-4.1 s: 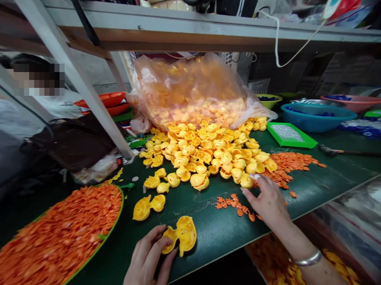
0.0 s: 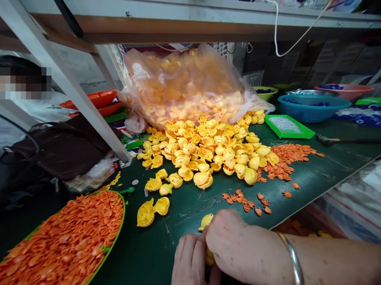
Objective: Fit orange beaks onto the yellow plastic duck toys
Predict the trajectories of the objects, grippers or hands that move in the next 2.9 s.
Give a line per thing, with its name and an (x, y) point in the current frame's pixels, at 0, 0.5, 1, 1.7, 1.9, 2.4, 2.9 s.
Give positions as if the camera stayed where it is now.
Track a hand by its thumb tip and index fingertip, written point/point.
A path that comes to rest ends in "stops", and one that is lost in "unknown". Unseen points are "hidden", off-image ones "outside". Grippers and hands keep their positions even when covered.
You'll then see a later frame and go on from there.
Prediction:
small orange plastic beak: (288, 194) (286, 196) (284, 197) (227, 231) (224, 229) (221, 229) (224, 230)
right hand: (230, 253)/(232, 266) (261, 190)/(264, 193) (288, 195)/(290, 196) (231, 229)/(226, 233) (229, 229)/(223, 234) (225, 230)/(222, 232) (227, 227)/(224, 228)

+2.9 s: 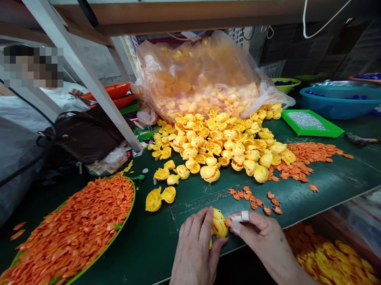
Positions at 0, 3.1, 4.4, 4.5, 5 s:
yellow plastic duck shell: (217, 226) (205, 221) (213, 222) stops
small orange plastic beak: (314, 188) (308, 187) (223, 221) (223, 222) hidden
right hand: (230, 221)/(228, 222) (309, 188)/(310, 187) (226, 216)/(229, 224) (229, 217)/(229, 226) (226, 217)/(228, 231)

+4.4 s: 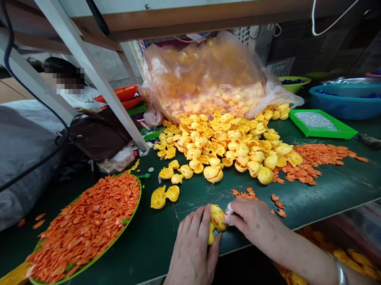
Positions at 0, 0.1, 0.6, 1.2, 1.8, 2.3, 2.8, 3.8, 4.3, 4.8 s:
yellow plastic duck shell: (216, 222) (217, 222) (218, 222) (162, 227) (157, 229) stops
yellow plastic duck shell: (213, 173) (213, 173) (213, 173) (210, 174) (211, 238) (213, 231) (214, 225) (214, 227) stops
small orange plastic beak: hidden hidden hidden hidden hidden (238, 195) (227, 221) hidden hidden hidden
left hand: (218, 237)/(213, 208) (218, 236)/(213, 207) (219, 236)/(215, 207) (164, 243)/(158, 220) (196, 237)/(203, 216) (208, 236)/(203, 219) (219, 242)/(208, 223) (218, 246)/(212, 227) (218, 247)/(213, 233) (214, 245)/(213, 233)
right hand: (229, 215)/(231, 223) (231, 217)/(232, 225) (228, 217)/(230, 230) (208, 178)/(211, 168) (221, 244)/(213, 231) (241, 196)/(240, 200) (234, 221)/(229, 222) (229, 228)/(217, 219) (214, 231)/(226, 248) (210, 230)/(222, 250)

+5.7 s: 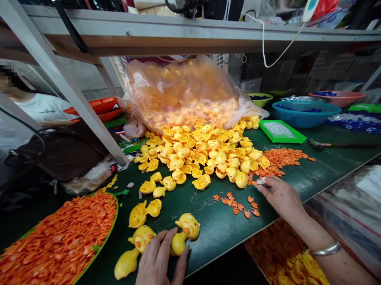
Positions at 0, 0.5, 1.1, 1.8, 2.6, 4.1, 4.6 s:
yellow plastic duck shell: (185, 233) (184, 234) (200, 241) (202, 241) (202, 242) (170, 247) (148, 248)
yellow plastic duck shell: (145, 212) (145, 212) (145, 212) (145, 212) (145, 212) (192, 215) (204, 232)
small orange plastic beak: hidden (255, 183) (207, 230) (209, 234) hidden hidden hidden
left hand: (184, 252)/(176, 230) (184, 253)/(178, 230) (204, 250)/(195, 221) (205, 252)/(198, 222) (205, 254)/(198, 225) (173, 248)/(166, 227) (209, 238)/(202, 232)
right hand: (260, 185)/(260, 184) (258, 185)/(259, 185) (209, 229)/(209, 229) (212, 234)/(212, 237) (223, 238)/(214, 243) (206, 219)/(202, 221) (211, 267)/(215, 272)

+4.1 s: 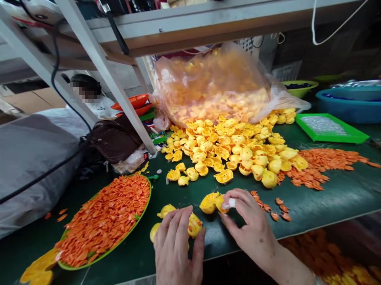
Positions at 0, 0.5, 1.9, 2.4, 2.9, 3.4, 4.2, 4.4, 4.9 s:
yellow plastic duck shell: (193, 227) (174, 224) stops
yellow plastic duck shell: (215, 203) (227, 221) (221, 224) (221, 225) (220, 226) (216, 222) (213, 214) stops
small orange plastic beak: (239, 193) (239, 193) (227, 224) hidden hidden hidden hidden hidden hidden
left hand: (197, 229)/(192, 210) (232, 227)/(225, 221) (226, 238)/(219, 219) (226, 241)/(221, 220) (225, 243)/(219, 219) (218, 241)/(214, 219) (218, 232)/(212, 214) (217, 230)/(211, 214) (219, 235)/(212, 214)
right hand: (229, 210)/(225, 211) (233, 254)/(237, 260) (235, 222)/(230, 228) (234, 223)/(226, 227) (233, 225)/(232, 231) unknown

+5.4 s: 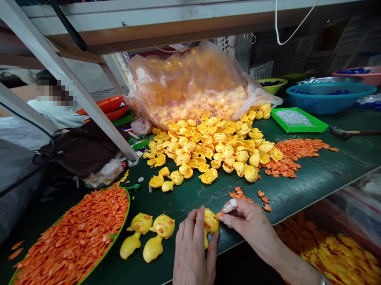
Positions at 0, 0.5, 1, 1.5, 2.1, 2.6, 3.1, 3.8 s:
yellow plastic duck shell: (210, 225) (210, 226) (212, 227) (213, 226) (190, 219) (179, 219) stops
yellow plastic duck shell: (208, 176) (208, 176) (208, 176) (208, 176) (208, 179) (215, 221) stops
small orange plastic beak: hidden hidden hidden hidden hidden hidden (243, 201) (222, 214)
left hand: (213, 232)/(204, 208) (213, 235)/(206, 210) (214, 238)/(207, 213) (213, 238)/(208, 213) (192, 229)/(188, 208) (205, 239)/(198, 215) (211, 233)/(207, 217) (217, 235)/(208, 216)
right hand: (219, 217)/(221, 215) (220, 218)/(219, 220) (224, 227)/(225, 224) (223, 223)/(225, 233) (215, 189)/(213, 190) (224, 214)/(223, 220) (246, 201)/(242, 200) (225, 211)/(220, 214)

